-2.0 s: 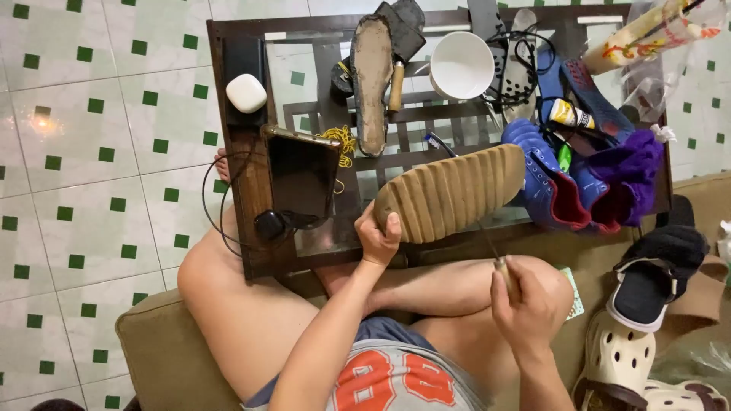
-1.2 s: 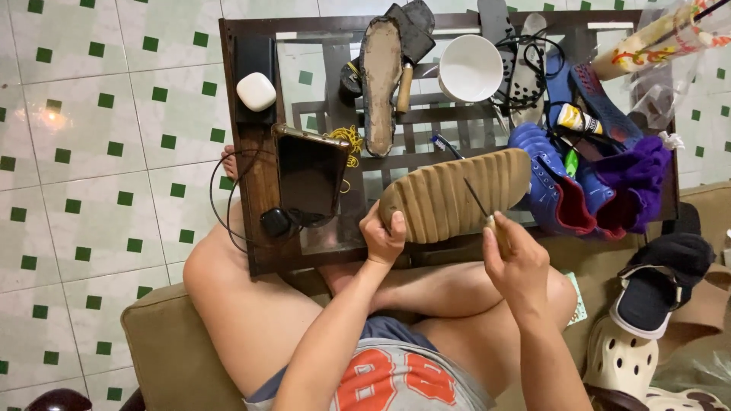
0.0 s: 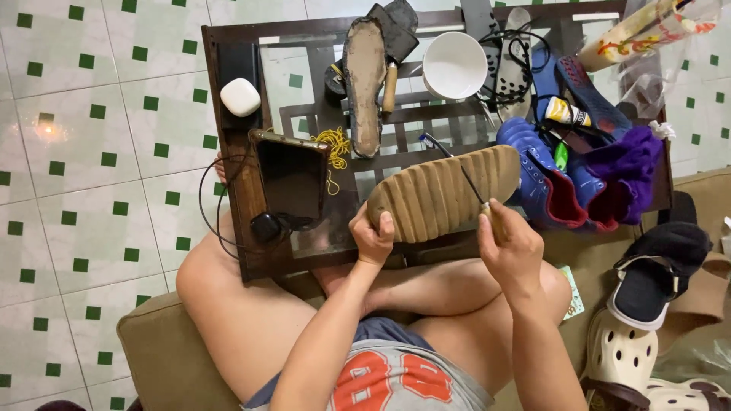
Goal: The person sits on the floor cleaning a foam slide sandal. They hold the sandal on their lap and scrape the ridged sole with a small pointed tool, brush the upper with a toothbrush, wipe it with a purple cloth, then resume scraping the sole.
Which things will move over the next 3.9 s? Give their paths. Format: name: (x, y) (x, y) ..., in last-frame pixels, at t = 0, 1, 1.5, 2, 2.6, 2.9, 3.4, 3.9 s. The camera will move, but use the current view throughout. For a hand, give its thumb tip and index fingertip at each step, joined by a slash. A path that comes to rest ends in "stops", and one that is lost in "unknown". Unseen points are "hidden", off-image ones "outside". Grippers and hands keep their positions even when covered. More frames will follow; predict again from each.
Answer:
tan foam slide sandal with ridged sole: (443, 194) (461, 209) (446, 185) (440, 187) stops
pointed awl with wooden handle: (485, 208) (519, 258) (506, 239) (477, 203) (485, 287) (496, 272) (496, 267) (496, 258)
left hand: (388, 207)/(387, 222) (402, 190)/(420, 182) (446, 238)/(437, 143) (436, 231)/(434, 149) (443, 226)/(433, 147) stops
right hand: (481, 217)/(489, 203) (515, 266)/(527, 251) (499, 252)/(516, 240) (472, 214)/(482, 200) (486, 301)/(491, 286) (494, 290)/(507, 271) (494, 284)/(509, 267) (491, 276)/(510, 258)

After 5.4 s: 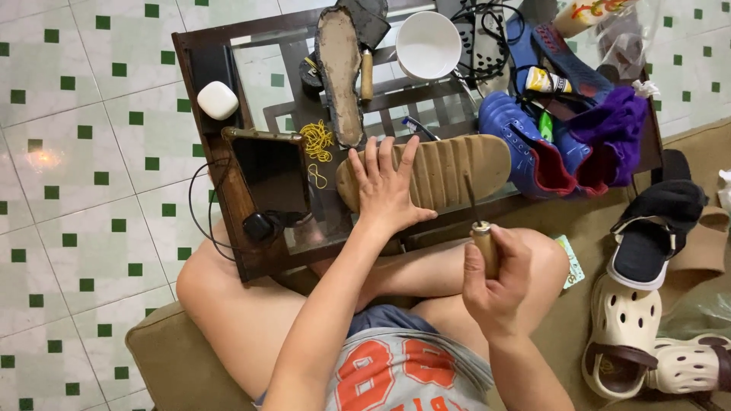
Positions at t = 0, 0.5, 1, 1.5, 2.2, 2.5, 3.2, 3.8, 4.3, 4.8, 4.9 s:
pointed awl with wooden handle: (480, 226) (459, 201) (464, 199) (464, 181) (494, 221) (477, 177) (499, 257) (491, 176) (509, 252) (508, 231) (510, 212)
right hand: (471, 249)/(498, 228) (453, 218)/(469, 201) (458, 215)/(472, 200) (459, 196)/(468, 182) (489, 237)/(501, 222) (473, 191)/(483, 177) (498, 269)/(508, 255) (488, 190)/(497, 174) (508, 269)/(518, 250) (503, 244)/(516, 224) (507, 228)/(517, 209)

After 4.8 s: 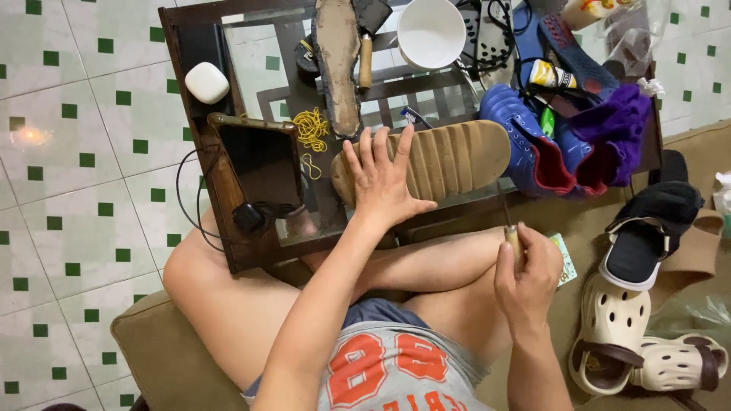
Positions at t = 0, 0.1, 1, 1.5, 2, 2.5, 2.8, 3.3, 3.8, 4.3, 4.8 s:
tan foam slide sandal with ridged sole: (421, 163) (421, 163) (418, 163) (421, 160) (420, 154) (417, 140) (419, 148) (419, 165) stops
pointed awl with wooden handle: (511, 231) (513, 210) (502, 216) (501, 258) (509, 259) (525, 275) (526, 257) (505, 198) (499, 194) (502, 228) (507, 196)
left hand: (427, 207)/(409, 126) (427, 207)/(409, 125) (428, 205)/(407, 126) (433, 201)/(405, 123) (436, 198)/(401, 116) (436, 183)/(392, 107) (434, 194)/(400, 111) (426, 209)/(405, 128) stops
right hand: (505, 244)/(519, 223) (510, 227)/(520, 208) (498, 232)/(506, 211) (501, 273)/(510, 253) (506, 273)/(518, 256) (518, 287)/(536, 275) (519, 271)/(537, 252) (503, 213)/(511, 188) (500, 212)/(503, 184) (504, 245)/(503, 222) (507, 216)/(513, 188)

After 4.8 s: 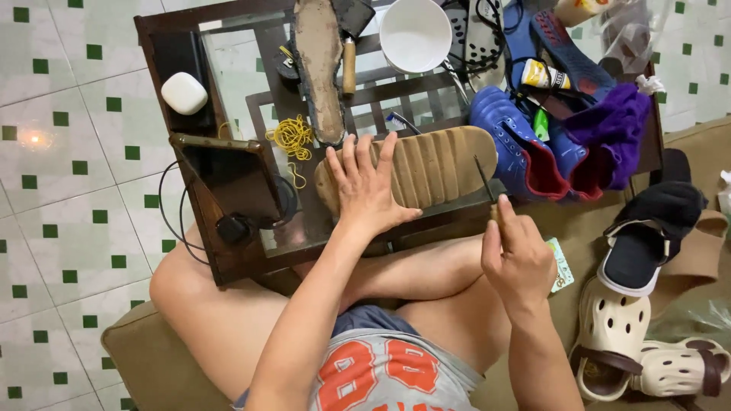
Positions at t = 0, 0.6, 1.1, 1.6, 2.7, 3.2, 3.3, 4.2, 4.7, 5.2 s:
tan foam slide sandal with ridged sole: (407, 171) (404, 173) (405, 173) (402, 176) (406, 178) (399, 195) (402, 193) (405, 188) stops
pointed awl with wooden handle: (493, 204) (486, 222) (493, 242) (477, 205) (505, 265) (506, 262) (504, 264) (402, 217) (406, 231) (426, 275)
left hand: (412, 214)/(391, 133) (410, 216)/(394, 134) (409, 214)/(391, 135) (410, 215)/(389, 136) (424, 221)/(381, 133) (369, 190)/(312, 158) (368, 191)/(313, 160) (352, 190)/(345, 173) (352, 189)/(345, 174) (346, 190)/(343, 173)
right hand: (494, 225)/(499, 196) (486, 238)/(489, 211) (491, 262)/(496, 237) (477, 224)/(482, 196) (503, 279)/(514, 259) (502, 277)/(514, 254) (500, 277)/(514, 255) (399, 234)/(408, 222) (407, 246)/(412, 238) (431, 292)/(438, 281)

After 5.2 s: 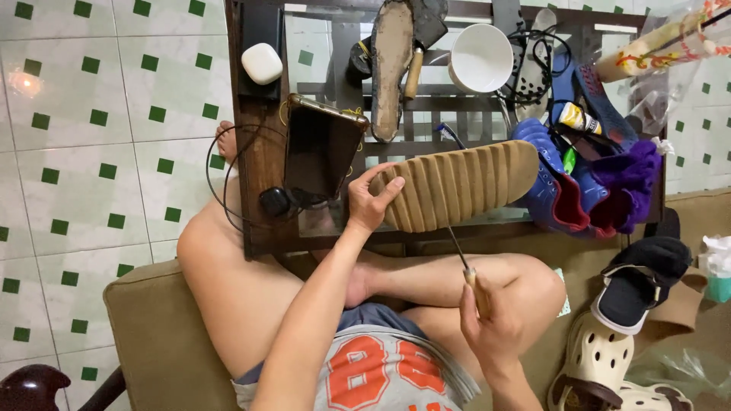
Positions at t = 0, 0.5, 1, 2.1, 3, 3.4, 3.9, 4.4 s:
pointed awl with wooden handle: (468, 272) (443, 210) (453, 289) (450, 288) (426, 249) (445, 261) (435, 224) (457, 293)
left hand: (399, 183)/(396, 167) (401, 186)/(399, 170) (401, 184)/(397, 168) (401, 185)/(399, 169) (376, 174)/(398, 169) (378, 176)/(399, 172) stops
right hand: (471, 288)/(481, 277) (443, 227)/(450, 214) (456, 305)/(466, 295) (451, 303)/(461, 294) (422, 263)/(428, 257) (443, 275)/(450, 267) (432, 237)/(441, 230) (458, 308)/(467, 298)

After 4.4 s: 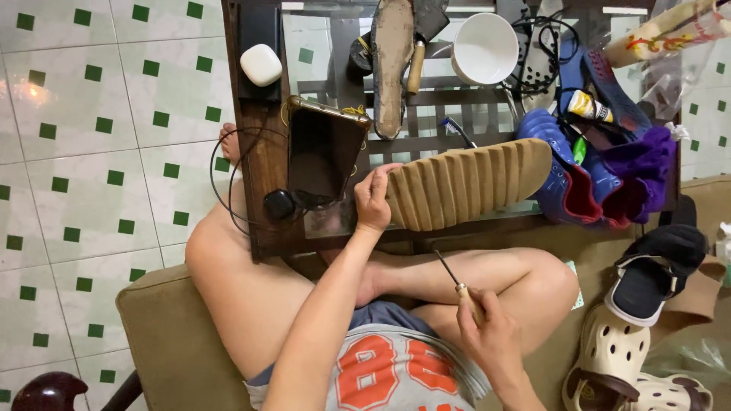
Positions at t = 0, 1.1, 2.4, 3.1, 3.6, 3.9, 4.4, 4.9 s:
pointed awl with wooden handle: (461, 289) (465, 282) (483, 283) (482, 244) (502, 248) (494, 208) (490, 268) (520, 239)
right hand: (464, 305)/(472, 294) (467, 299)/(474, 288) (484, 302)/(495, 288) (480, 262)/(490, 251) (501, 266)/(514, 254) (492, 223)/(506, 210) (495, 278)/(502, 271) (517, 256)/(534, 245)

